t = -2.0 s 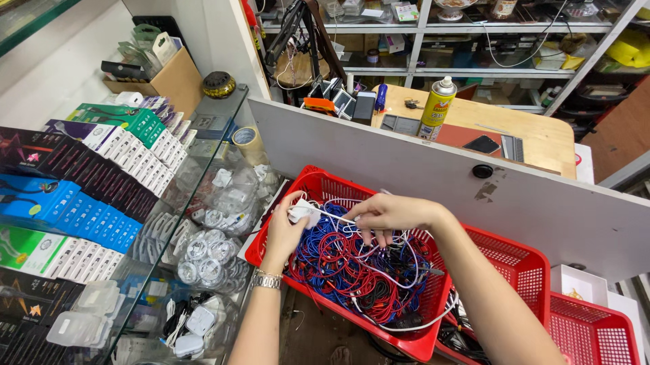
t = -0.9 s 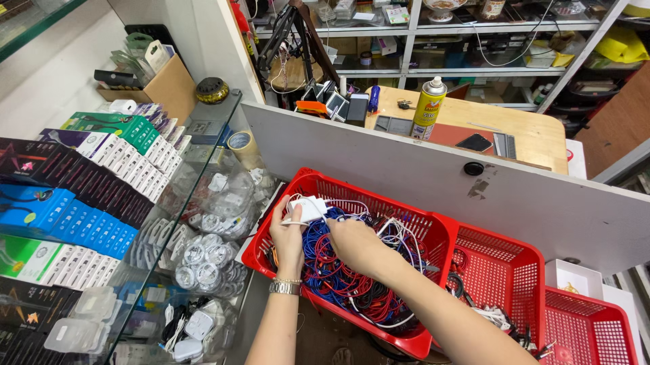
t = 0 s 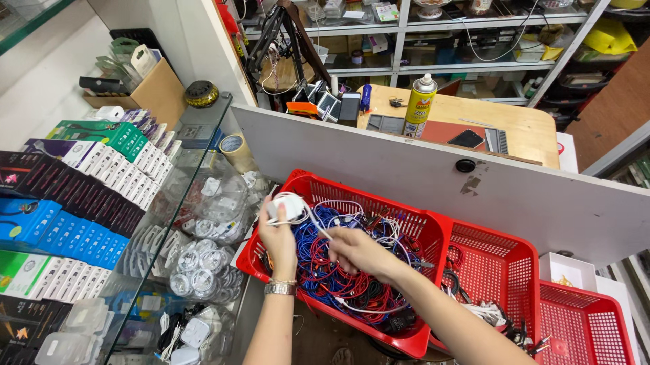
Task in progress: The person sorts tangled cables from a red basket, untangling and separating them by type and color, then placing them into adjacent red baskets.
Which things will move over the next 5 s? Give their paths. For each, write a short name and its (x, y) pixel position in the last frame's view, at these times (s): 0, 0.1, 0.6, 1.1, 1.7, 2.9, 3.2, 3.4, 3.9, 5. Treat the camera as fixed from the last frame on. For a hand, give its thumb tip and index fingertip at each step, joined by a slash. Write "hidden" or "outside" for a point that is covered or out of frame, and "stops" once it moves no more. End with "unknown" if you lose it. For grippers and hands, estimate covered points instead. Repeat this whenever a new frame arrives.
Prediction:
white charger with cable: (287, 208) (273, 204) (327, 232) (306, 205) (302, 201) (334, 227) (347, 232) (347, 238) (347, 250) (375, 253)
left hand: (281, 204)/(271, 194) (259, 203)/(265, 196) (323, 223)/(321, 223) (286, 201)/(301, 194) (286, 200)/(290, 198) (314, 213)/(334, 209) (331, 219)/(343, 222) (334, 222)/(343, 225) (327, 227)/(348, 238) (377, 229)/(382, 235)
right hand: (330, 242)/(319, 238) (328, 261)/(312, 265) (342, 202)/(340, 211) (338, 254)/(336, 269) (326, 240)/(318, 239) (349, 209)/(341, 211) (352, 222)/(347, 206) (352, 225)/(343, 210) (357, 220)/(352, 216) (383, 232)/(380, 228)

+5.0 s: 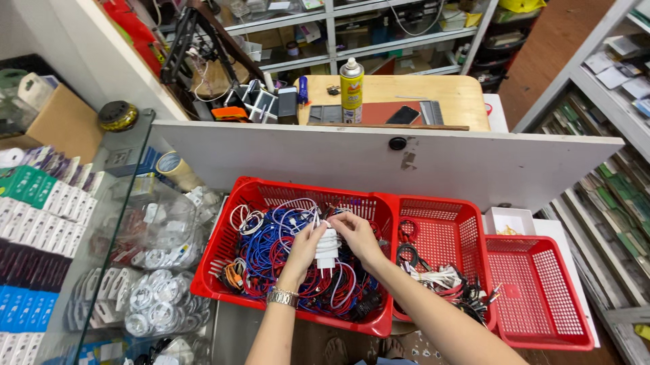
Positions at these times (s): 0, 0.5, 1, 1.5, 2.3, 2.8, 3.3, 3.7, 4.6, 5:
white charger with cable: (326, 245) (427, 227) (461, 234) (453, 239) (443, 249) (452, 247) (445, 246) (448, 252) (435, 258) (435, 258)
red cable: hidden hidden hidden hidden hidden hidden hidden hidden (271, 238) (274, 178)
left hand: (322, 222)/(330, 226) (417, 208)/(408, 210) (433, 226)/(429, 223) (422, 244)/(420, 240) (429, 261)/(431, 261) (428, 254)/(431, 251) (433, 266)/(439, 252) (435, 232)/(440, 225) (257, 235)/(267, 234) (297, 240)/(301, 231)
right hand: (330, 224)/(327, 220) (426, 219)/(420, 207) (450, 231)/(441, 217) (439, 239)/(425, 233) (436, 245)/(427, 235) (445, 232)/(437, 222) (448, 238)/(449, 236) (451, 241)/(457, 236) (277, 243)/(280, 235) (264, 156)/(268, 161)

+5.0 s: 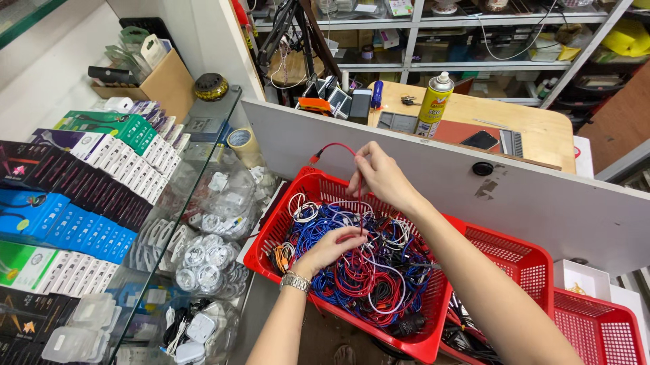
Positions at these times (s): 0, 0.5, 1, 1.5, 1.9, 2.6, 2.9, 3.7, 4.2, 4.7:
red cable: (356, 177) (352, 215) (357, 208) (362, 218) (364, 208) (367, 211) (371, 211) (371, 195) (355, 232) (314, 207)
left hand: (361, 242)/(365, 235) (342, 209)/(347, 221) (342, 203)/(348, 211) (347, 227)/(355, 227) (342, 208)/(351, 204) (341, 207)/(348, 210) (314, 213)/(322, 213) (358, 202)/(370, 213) (343, 230)/(343, 250) (304, 175)/(312, 176)
right hand: (358, 154)/(359, 159) (353, 231)/(351, 221) (358, 239)/(356, 250) (400, 204)/(392, 190) (369, 223)/(354, 224) (391, 216)/(382, 226) (423, 218)/(424, 202) (412, 183)/(409, 185) (385, 222)/(381, 224) (368, 246)/(362, 256)

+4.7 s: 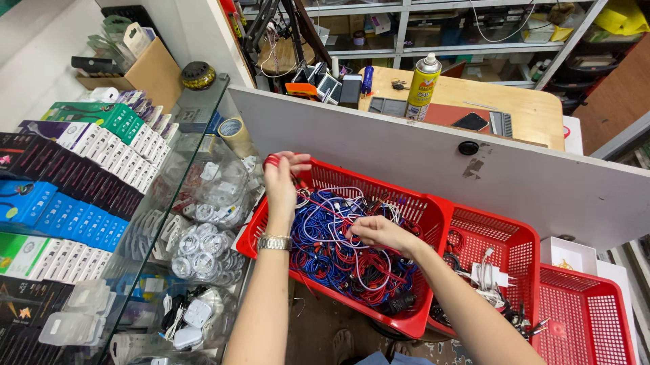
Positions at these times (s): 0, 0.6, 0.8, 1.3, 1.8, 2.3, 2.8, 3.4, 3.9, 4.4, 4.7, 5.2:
red cable: (300, 191) (339, 183) (353, 196) (347, 200) (289, 174) (283, 201) (313, 180) (297, 191) (367, 200) (356, 207) (351, 194) (348, 193)
left hand: (287, 158)/(296, 159) (281, 203)/(271, 211) (284, 216)/(282, 238) (323, 174)/(331, 193) (291, 159)/(303, 160) (269, 189)/(282, 200) (324, 186)/(318, 174) (284, 176)/(282, 169) (373, 197)/(373, 222) (361, 196)/(362, 222) (339, 178)/(347, 188) (356, 185)/(365, 184)
right hand: (354, 227)/(348, 237) (436, 164)/(427, 173) (450, 168)/(447, 174) (357, 169)/(329, 188) (315, 244)/(315, 247) (376, 192)/(375, 202) (369, 234)/(361, 237) (395, 252)/(386, 258) (418, 176)/(419, 177) (375, 198)/(371, 200) (373, 206)/(366, 206) (358, 234)/(357, 216)

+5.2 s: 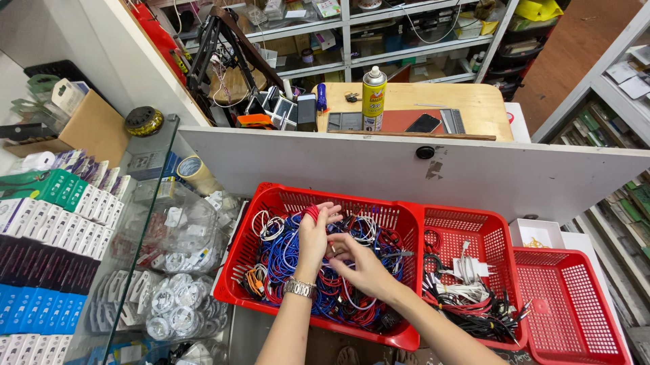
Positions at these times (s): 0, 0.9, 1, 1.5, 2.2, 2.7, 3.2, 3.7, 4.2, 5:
red cable: (317, 218) (361, 222) (369, 223) (445, 224) (429, 230) (431, 238) stops
pale lavender cable: (350, 291) (350, 291) (350, 291) (350, 291) (350, 291) (350, 291) (350, 291) (275, 234) (229, 234) (249, 250)
left hand: (324, 208)/(332, 205) (353, 222)/(356, 221) (364, 224)/(365, 218) (432, 231)/(416, 212) (439, 260)/(430, 241) (431, 228)/(434, 221) (286, 241)/(290, 238) (296, 247)/(305, 230) (246, 218)/(246, 219) (299, 241)/(294, 235)
right hand: (333, 259)/(330, 240) (359, 219)/(364, 219) (369, 216)/(375, 216) (453, 223)/(451, 214) (448, 236)/(445, 234) (450, 236)/(459, 236) (330, 239)/(323, 238) (320, 268)/(317, 260) (307, 233)/(308, 234) (347, 258)/(353, 250)

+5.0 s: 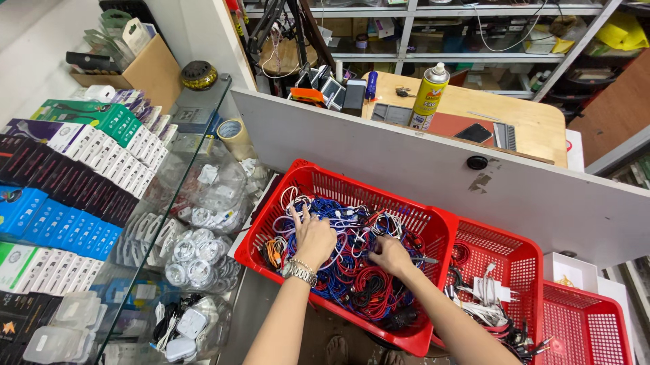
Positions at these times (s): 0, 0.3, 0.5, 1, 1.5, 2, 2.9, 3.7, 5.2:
pale lavender cable: (308, 222) (314, 235) stops
red braided cable: (373, 287) (373, 287) (373, 287) (369, 279) (400, 218) (385, 201) (365, 204) (352, 227) (366, 217)
small purple cable bundle: (374, 246) (379, 219) (390, 218) hidden hidden hidden hidden hidden hidden
left hand: (331, 227)/(327, 220) (349, 229)/(353, 223) (353, 253)/(354, 248) (340, 263)/(339, 258) (327, 185)/(333, 184) (357, 199)/(350, 178) (315, 187)/(321, 191) (283, 185)/(289, 185) (233, 195)/(244, 192)
right hand: (371, 254)/(378, 248) (379, 218)/(381, 219) (387, 217)/(400, 212) (373, 275)/(374, 268) (404, 206)/(394, 192) (392, 191)/(381, 180) (390, 205)/(387, 215) (401, 243)/(398, 254) (537, 223)/(534, 222)

